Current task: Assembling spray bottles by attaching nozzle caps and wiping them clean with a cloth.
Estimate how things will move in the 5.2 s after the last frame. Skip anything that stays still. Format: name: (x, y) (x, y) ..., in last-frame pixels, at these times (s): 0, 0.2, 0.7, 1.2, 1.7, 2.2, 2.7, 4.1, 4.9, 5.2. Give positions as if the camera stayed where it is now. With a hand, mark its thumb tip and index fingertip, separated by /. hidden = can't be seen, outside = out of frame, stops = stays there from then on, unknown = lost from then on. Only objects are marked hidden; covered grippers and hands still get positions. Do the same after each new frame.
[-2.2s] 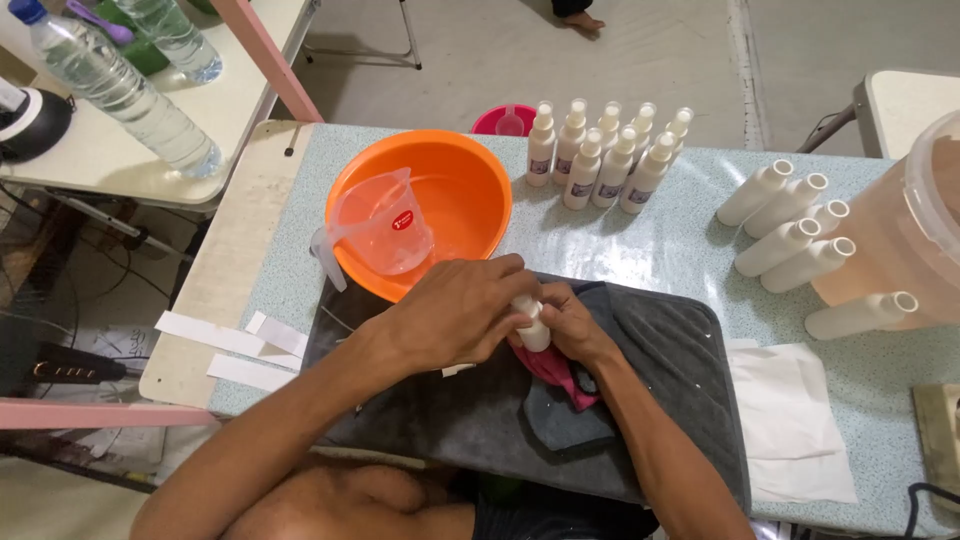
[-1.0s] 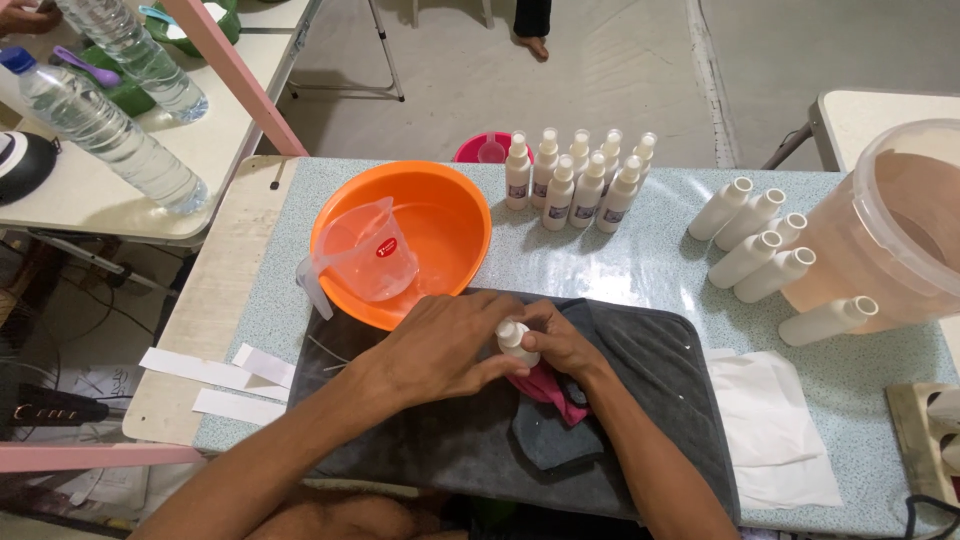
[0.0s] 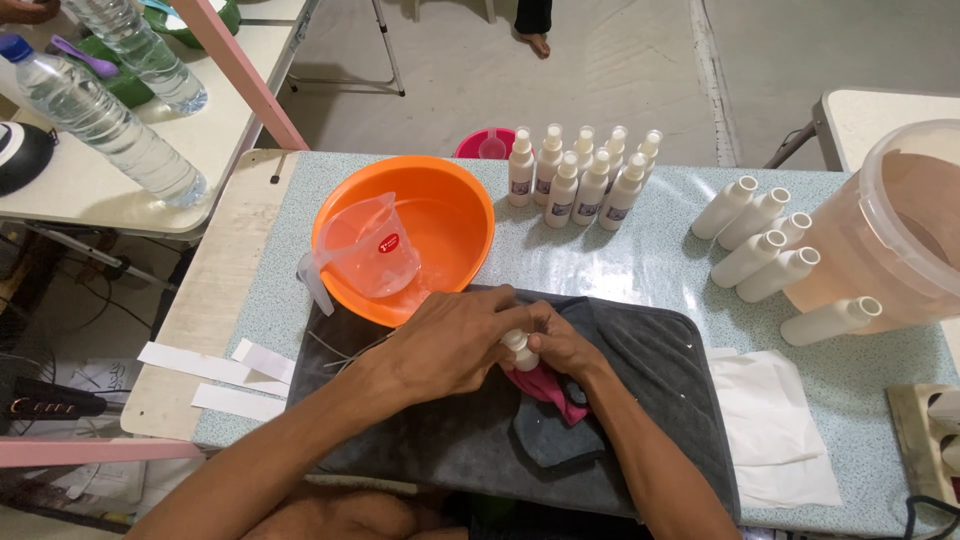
white spray bottle with nozzle: (522, 353) (522, 344) (524, 346) (520, 339) (523, 324) (527, 335) (526, 329) (587, 307) (626, 278) (639, 260)
pink and grey cloth: (555, 414) (555, 414) (555, 414) (555, 414) (555, 414) (555, 414) (555, 414) (562, 400) (550, 318) (563, 327)
left hand: (509, 354)/(531, 323) (525, 356)/(526, 315) (522, 352)/(522, 319) (536, 344)/(496, 317) (552, 340)/(500, 323) (551, 331)/(504, 347) (563, 327)/(500, 334) (529, 392)/(534, 370) (555, 281)/(563, 294) (562, 335)/(528, 357)
right hand: (527, 338)/(501, 340) (526, 334)/(499, 333) (527, 332)/(501, 334) (537, 321)/(510, 336) (543, 327)/(518, 336) (571, 359)/(548, 362) (571, 362)/(550, 361) (573, 309)/(545, 267) (608, 261)/(599, 242) (590, 249)/(600, 234)

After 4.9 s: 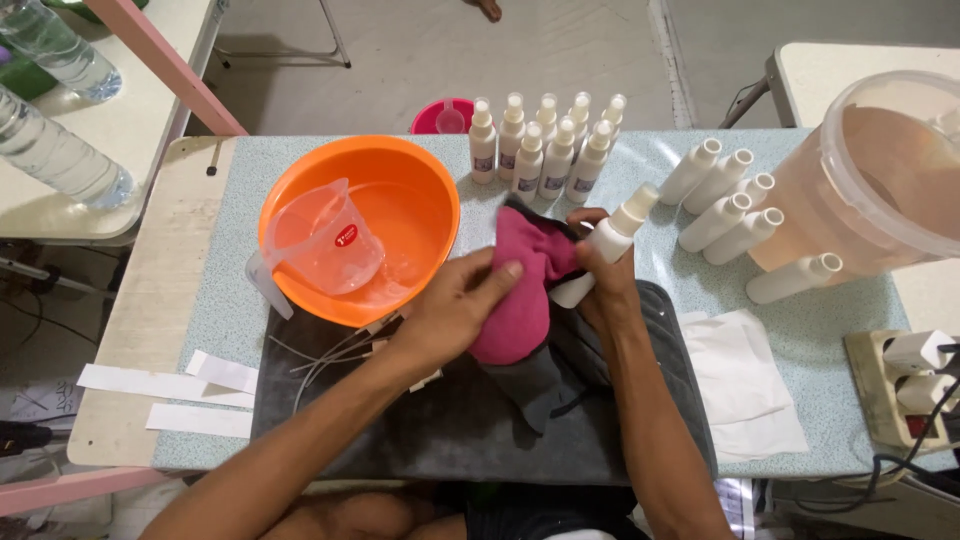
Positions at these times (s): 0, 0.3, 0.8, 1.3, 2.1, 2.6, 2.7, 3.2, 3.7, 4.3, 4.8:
white spray bottle with nozzle: (598, 255) (611, 236) (659, 303) (637, 278) (590, 413) (603, 420) (602, 421) (589, 413) (637, 364) (613, 360) (614, 355)
pink and grey cloth: (525, 307) (539, 314) (554, 367) (540, 349) (580, 359) (588, 375) (588, 377) (564, 391) (520, 330) (540, 348) (537, 347)
left hand: (527, 266)/(535, 278) (538, 322)/(504, 346) (550, 338)/(545, 349) (567, 279)/(552, 316) (594, 344)/(533, 367) (600, 372)/(544, 370) (585, 374)/(534, 367) (572, 375)/(510, 375) (517, 263)/(491, 296) (557, 328)/(565, 360) (560, 298)/(560, 348)
right hand: (580, 239)/(568, 220) (560, 229)/(569, 212) (589, 324)/(601, 290) (587, 276)/(594, 257) (578, 377)/(571, 372) (579, 392)/(590, 418) (587, 410)/(584, 409) (566, 408)/(563, 405) (590, 343)/(602, 330) (544, 345)/(579, 305) (555, 340)/(581, 311)

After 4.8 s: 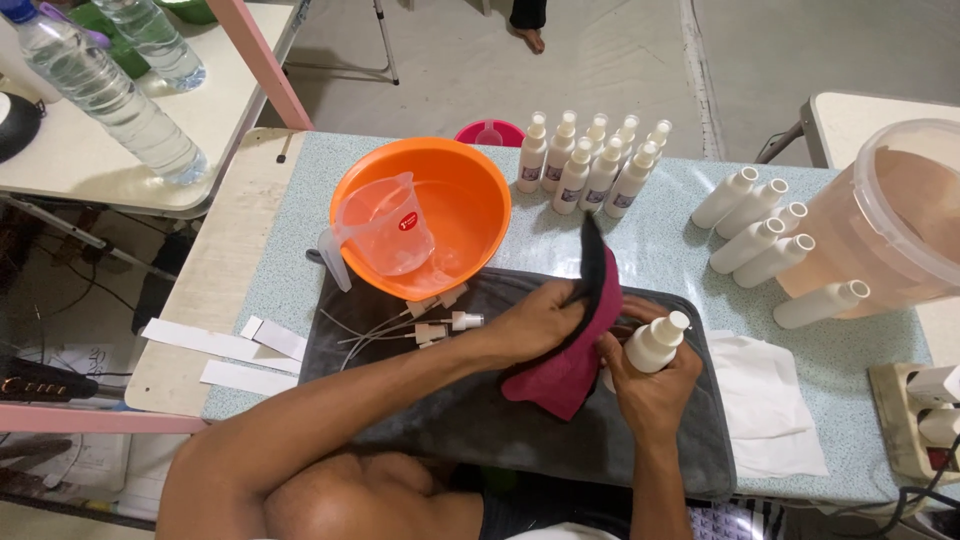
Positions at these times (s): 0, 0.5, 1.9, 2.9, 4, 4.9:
white spray bottle with nozzle: (650, 348) (659, 346) (644, 354) (680, 352) (644, 358) (689, 363)
pink and grey cloth: (578, 333) (599, 337) (601, 342) (572, 348) (588, 370) (579, 360)
left hand: (603, 289)/(600, 335) (598, 289)/(606, 336) (616, 312)/(582, 284) (599, 280)/(601, 274) (598, 305)/(585, 339) (595, 303)/(607, 310)
right hand: (594, 330)/(620, 305) (606, 329)/(633, 312) (601, 333)/(616, 314) (612, 325)/(673, 289) (613, 337)/(641, 300) (621, 328)/(688, 303)

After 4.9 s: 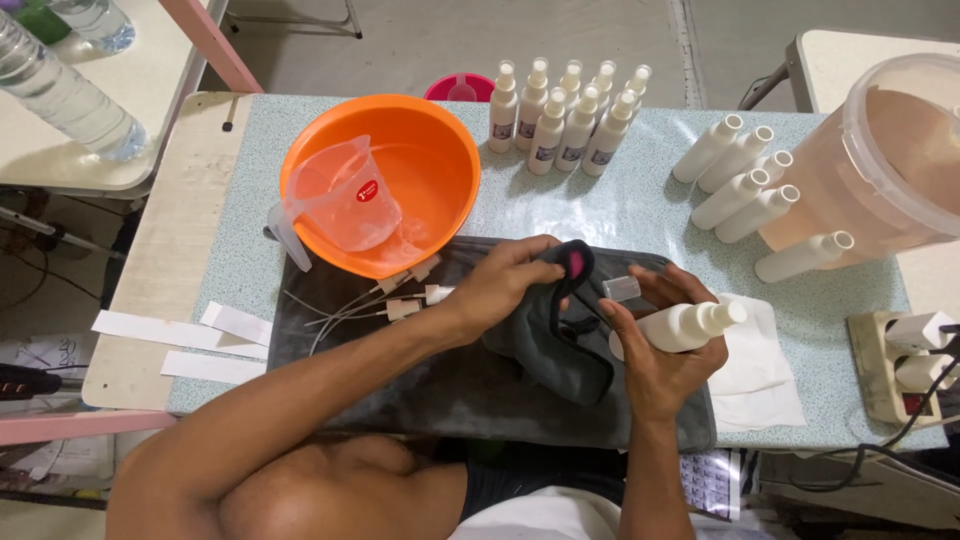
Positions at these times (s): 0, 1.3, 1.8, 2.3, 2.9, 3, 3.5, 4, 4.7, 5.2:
white spray bottle with nozzle: (669, 330) (656, 324) (644, 319) (644, 320) (635, 332) (636, 331) (644, 326) (635, 335) (641, 332) (633, 346)
pink and grey cloth: (555, 333) (561, 359) (556, 353) (557, 352) (549, 347) (548, 347) (552, 342) (546, 343) (543, 347) (536, 352)
small clear plastic cap: (621, 288) (613, 292) (604, 288) (602, 287) (587, 292) (591, 291) (598, 293) (587, 300) (594, 295) (585, 302)
left hand: (571, 272)/(583, 279) (572, 300)/(584, 292) (582, 290)/(589, 281) (575, 289)/(589, 279) (571, 288)/(574, 279) (569, 293)/(574, 280) (575, 287)/(582, 283) (573, 293)/(571, 283) (567, 296)/(572, 285) (570, 292)/(569, 292)
right hand: (599, 296)/(668, 267) (601, 296)/(638, 283) (592, 290)/(626, 285) (593, 290)/(619, 278) (576, 301)/(603, 284) (579, 302)/(603, 286) (587, 302)/(607, 290) (575, 308)/(604, 298) (593, 305)/(611, 290) (581, 310)/(603, 300)

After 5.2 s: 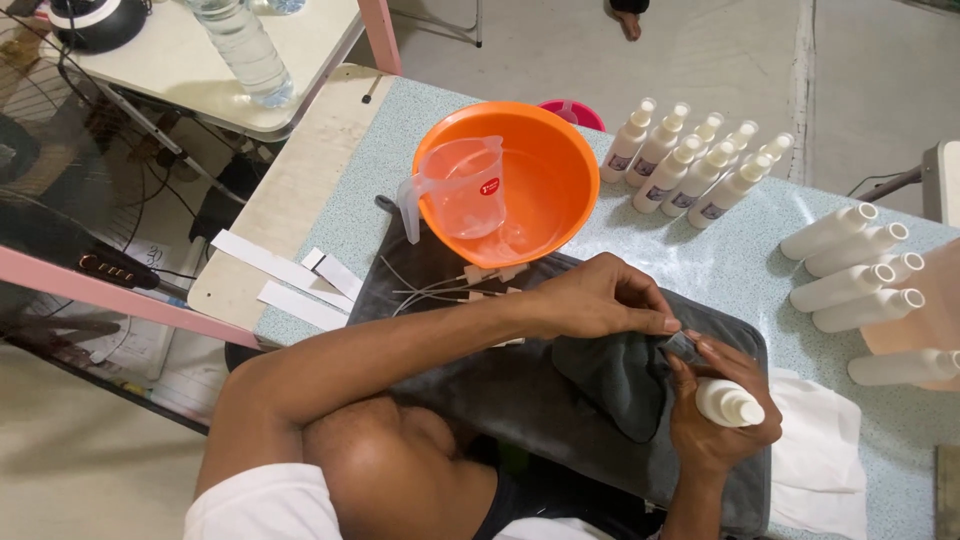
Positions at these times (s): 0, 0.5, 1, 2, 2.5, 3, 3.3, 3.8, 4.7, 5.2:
white spray bottle with nozzle: (722, 402) (724, 397) (730, 399) (727, 400) (715, 400) (704, 396) (686, 392) (707, 399) (702, 392) (698, 391)
pink and grey cloth: (622, 378) (618, 381) (622, 383) (617, 397) (616, 395) (618, 400) (613, 402) (604, 393) (609, 399) (609, 400)
left hand: (676, 330)/(671, 330) (682, 338)/(680, 328) (670, 337)/(678, 332) (669, 361)/(677, 354) (669, 365)/(664, 345) (666, 363)/(674, 350) (662, 363)/(669, 353) (670, 357)/(665, 346) (665, 364)/(666, 357) (664, 366)/(665, 354)
right hand: (672, 351)/(702, 348) (680, 352)/(706, 347) (684, 358)/(708, 348) (689, 368)/(699, 357) (665, 361)/(689, 352) (692, 362)/(690, 372) (685, 360)/(678, 354) (672, 362)/(688, 356) (684, 363)/(686, 355) (689, 362)/(685, 343)

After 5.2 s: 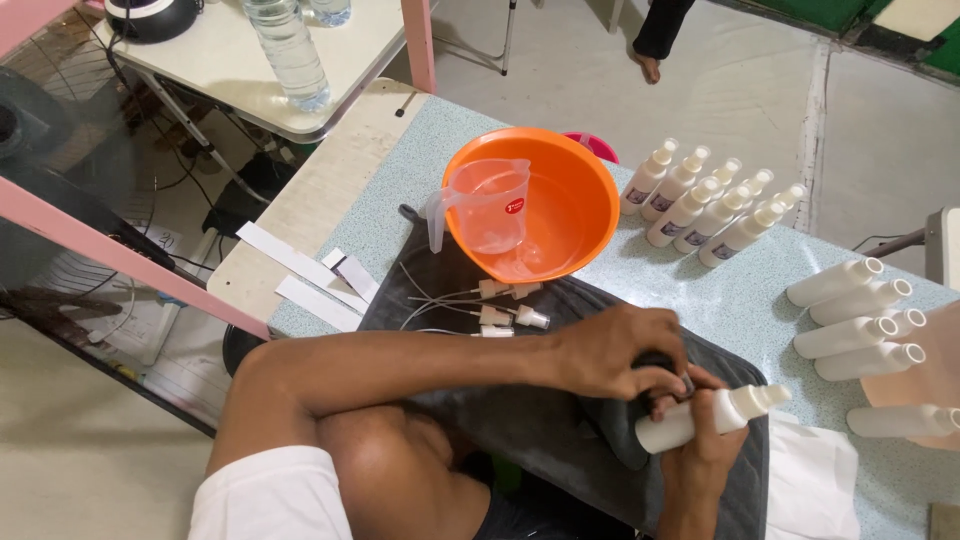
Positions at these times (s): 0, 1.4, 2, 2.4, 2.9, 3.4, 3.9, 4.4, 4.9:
white spray bottle with nozzle: (705, 418) (735, 427) (711, 422) (744, 432) (744, 432) (742, 439) (717, 423) (690, 408) (692, 407)
pink and grey cloth: (619, 417) (628, 397) (629, 402) (642, 409) (642, 401) (645, 381) (658, 398) (624, 412) (626, 400)
small clear plastic cap: (687, 382) (716, 379) (681, 381) (717, 383) (727, 388) (703, 391) hidden hidden hidden
left hand: (677, 388)/(679, 377) (659, 335)/(667, 334) (672, 338)/(691, 348) (682, 354)/(678, 378) (659, 350)/(657, 368) (680, 317)/(654, 340) (685, 374)/(662, 370) (661, 381)/(679, 363) (670, 363)/(643, 362)
right hand: (698, 389)/(694, 370) (719, 391)/(726, 383) (689, 396)/(685, 377) (725, 392)/(722, 386) (739, 404)/(735, 393) (706, 404)/(707, 387) (671, 391)/(692, 381) (648, 397)/(687, 378) (649, 383)/(680, 368)

